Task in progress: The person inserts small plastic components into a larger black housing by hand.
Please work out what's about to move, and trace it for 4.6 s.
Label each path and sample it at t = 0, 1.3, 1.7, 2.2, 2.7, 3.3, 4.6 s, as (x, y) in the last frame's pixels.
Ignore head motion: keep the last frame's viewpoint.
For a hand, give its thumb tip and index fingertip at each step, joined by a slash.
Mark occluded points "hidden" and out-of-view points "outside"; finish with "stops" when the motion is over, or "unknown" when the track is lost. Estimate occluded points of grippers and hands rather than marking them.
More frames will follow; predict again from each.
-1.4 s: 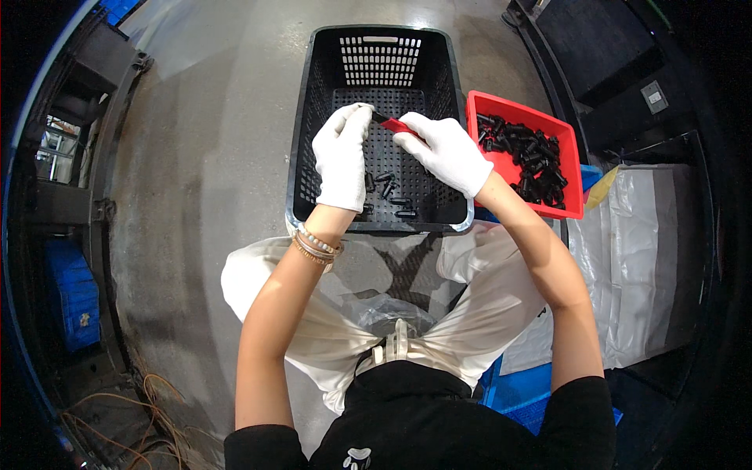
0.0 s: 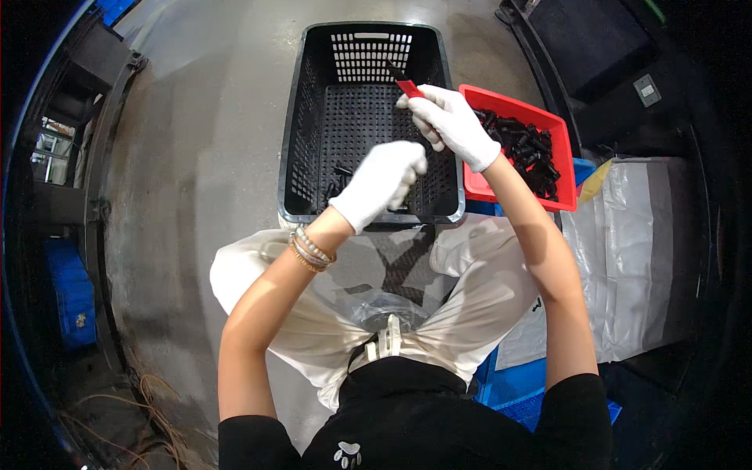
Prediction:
red utility knife: (410, 89) (428, 84) (439, 81) (500, 166) (486, 136) (454, 79) (429, 93)
black plastic tube fitting: hidden hidden hidden hidden hidden (443, 100) (346, 100)
left hand: (421, 155)/(421, 175) (88, 187)/(95, 184) (81, 267)/(76, 268) (92, 240)/(84, 237) (105, 239)/(98, 229) (292, 96)/(288, 81) (338, 83)/(364, 102)
right hand: (411, 101)/(401, 108) (429, 93)/(422, 101) (434, 92)/(432, 97) (505, 183)/(508, 174) (514, 194)/(517, 180) (442, 84)/(425, 75) (410, 94)/(397, 121)

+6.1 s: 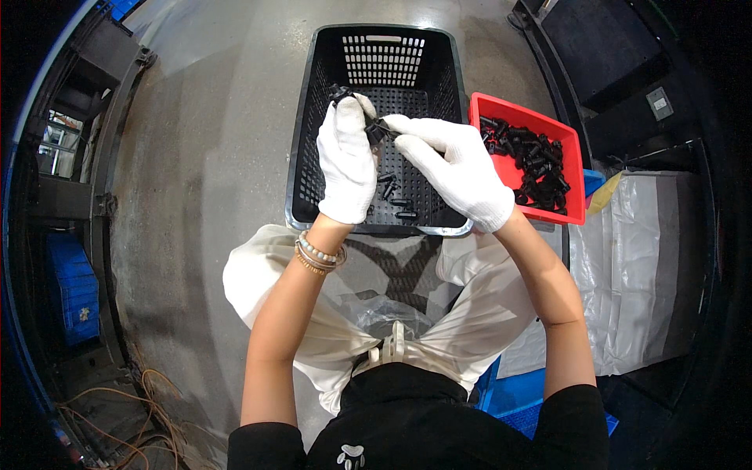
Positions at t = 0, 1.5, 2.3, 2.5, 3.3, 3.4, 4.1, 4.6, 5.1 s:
red utility knife: (397, 135) hidden hidden hidden (444, 141) (435, 132) (404, 136) stops
black plastic tube fitting: hidden hidden hidden hidden (415, 126) (392, 118) (364, 117) stops
left hand: (344, 100)/(371, 122) (347, 106)/(372, 125) (397, 150)/(390, 143) (403, 146)/(397, 138) (410, 112)/(421, 109) (388, 104)/(393, 110) (363, 95)/(360, 113) stops
right hand: (402, 142)/(391, 123) (405, 135)/(389, 130) (498, 201)/(494, 194) (500, 143)/(496, 130) (435, 98)/(396, 93) (433, 93)/(391, 95) (412, 145)/(400, 116) (413, 147)/(398, 118) (412, 146)/(395, 124)

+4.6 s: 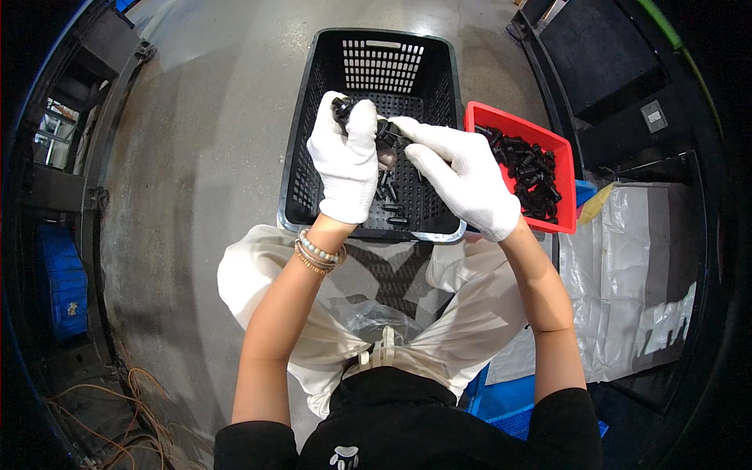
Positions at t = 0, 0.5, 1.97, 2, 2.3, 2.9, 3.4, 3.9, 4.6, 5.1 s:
red utility knife: (405, 143) (406, 141) hidden hidden (494, 183) (460, 143) (414, 139) (410, 142) (409, 145) hidden
black plastic tube fitting: hidden hidden hidden hidden hidden (421, 126) (368, 116) (367, 117) (366, 119) (374, 118)
left hand: (367, 100)/(361, 117) (363, 101)/(363, 118) (377, 137)/(369, 126) (380, 137)/(372, 126) (384, 140)/(377, 135) (408, 117)/(424, 127) (371, 106)/(379, 109) (368, 106)/(375, 111) (366, 110)/(372, 112) (374, 110)/(382, 115)
right hand: (413, 152)/(399, 122) (412, 151)/(395, 129) (509, 210)/(512, 208) (512, 216)/(513, 214) (494, 193)/(495, 188) (437, 144)/(421, 128) (418, 145)/(407, 122) (413, 148)/(401, 128) (414, 154)/(399, 129) (421, 141)/(406, 129)

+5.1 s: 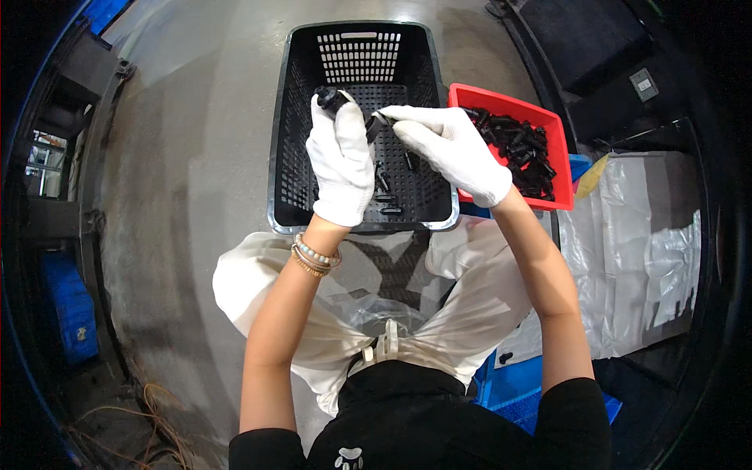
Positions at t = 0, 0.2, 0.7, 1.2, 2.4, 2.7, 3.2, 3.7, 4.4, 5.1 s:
red utility knife: hidden hidden hidden hidden (476, 126) (452, 120) (435, 123) hidden hidden hidden
black plastic tube fitting: (349, 112) (342, 112) (373, 127) stops
black plastic tube fitting: hidden hidden hidden hidden (447, 122) (406, 104) (386, 114) (332, 113) (325, 114) (332, 116)
left hand: (344, 105)/(354, 108) (350, 114)/(347, 116) (356, 126)/(350, 121) (364, 132)/(360, 127) (411, 134)/(416, 127) (400, 109)/(409, 96) (379, 100)/(390, 118) (329, 99)/(353, 113) (307, 106)/(335, 110) (314, 106)/(335, 112)
right hand: (396, 130)/(381, 119) (416, 105)/(403, 100) (513, 182)/(515, 173) (498, 180)/(499, 173) (458, 114)/(443, 109) (438, 91)/(407, 89) (403, 125)/(394, 119) (387, 138)/(372, 131) (369, 144)/(359, 127) (374, 143)/(357, 127)

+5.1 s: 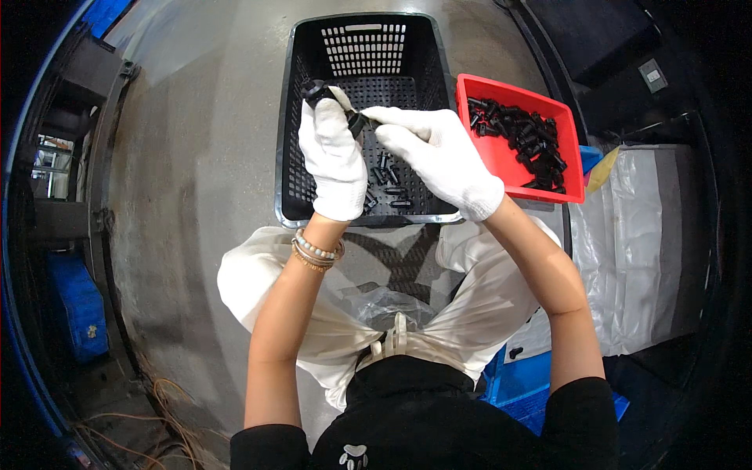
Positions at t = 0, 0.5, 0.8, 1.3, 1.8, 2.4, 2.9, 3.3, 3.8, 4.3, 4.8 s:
black plastic tube fitting: (335, 108) (369, 142) (386, 159) (408, 184) stops
black plastic tube fitting: hidden hidden hidden hidden (409, 158) (346, 107) (344, 108) (341, 107) (343, 108) (359, 114) (371, 118)
left hand: (318, 99)/(340, 104) (367, 118)/(365, 119) (367, 132)/(367, 131) (382, 126)/(386, 132) (409, 122)/(425, 155) (336, 106)/(351, 109) (341, 107)/(344, 101) (337, 108)/(342, 106) (342, 109)/(341, 103) (347, 112)/(358, 112) (358, 107)/(375, 106)
right hand: (380, 135)/(363, 119) (495, 108)/(496, 113) (494, 149)/(487, 143) (492, 108)/(490, 107) (439, 148)/(424, 145) (388, 131)/(373, 115) (388, 136)/(373, 122) (390, 137)/(370, 123) (390, 134)/(374, 121) (385, 120)/(388, 129) (390, 118)/(399, 131)

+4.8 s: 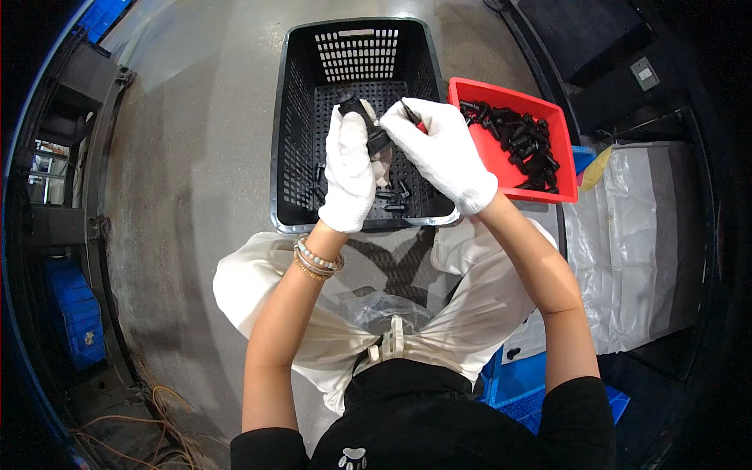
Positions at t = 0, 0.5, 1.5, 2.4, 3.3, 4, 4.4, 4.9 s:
red utility knife: (421, 126) hidden hidden hidden (437, 114) hidden hidden hidden
black plastic tube fitting: (363, 123) (348, 115) (350, 121) hidden hidden hidden hidden hidden
black plastic tube fitting: hidden hidden hidden hidden (394, 133) (342, 117) (341, 119) (350, 120)
left hand: (350, 113)/(367, 111) (333, 110)/(356, 117) (356, 122)/(352, 116) (364, 132)/(364, 126) (380, 111)/(405, 142) (339, 117)/(339, 120) (338, 113)/(334, 112) (351, 110)/(353, 116)
right hand: (382, 123)/(391, 136) (388, 135)/(377, 128) (396, 115)/(383, 116) (472, 135)/(473, 133) (403, 117)/(387, 114) (381, 138)/(370, 126) (381, 140)/(370, 128) (397, 121)/(391, 109)

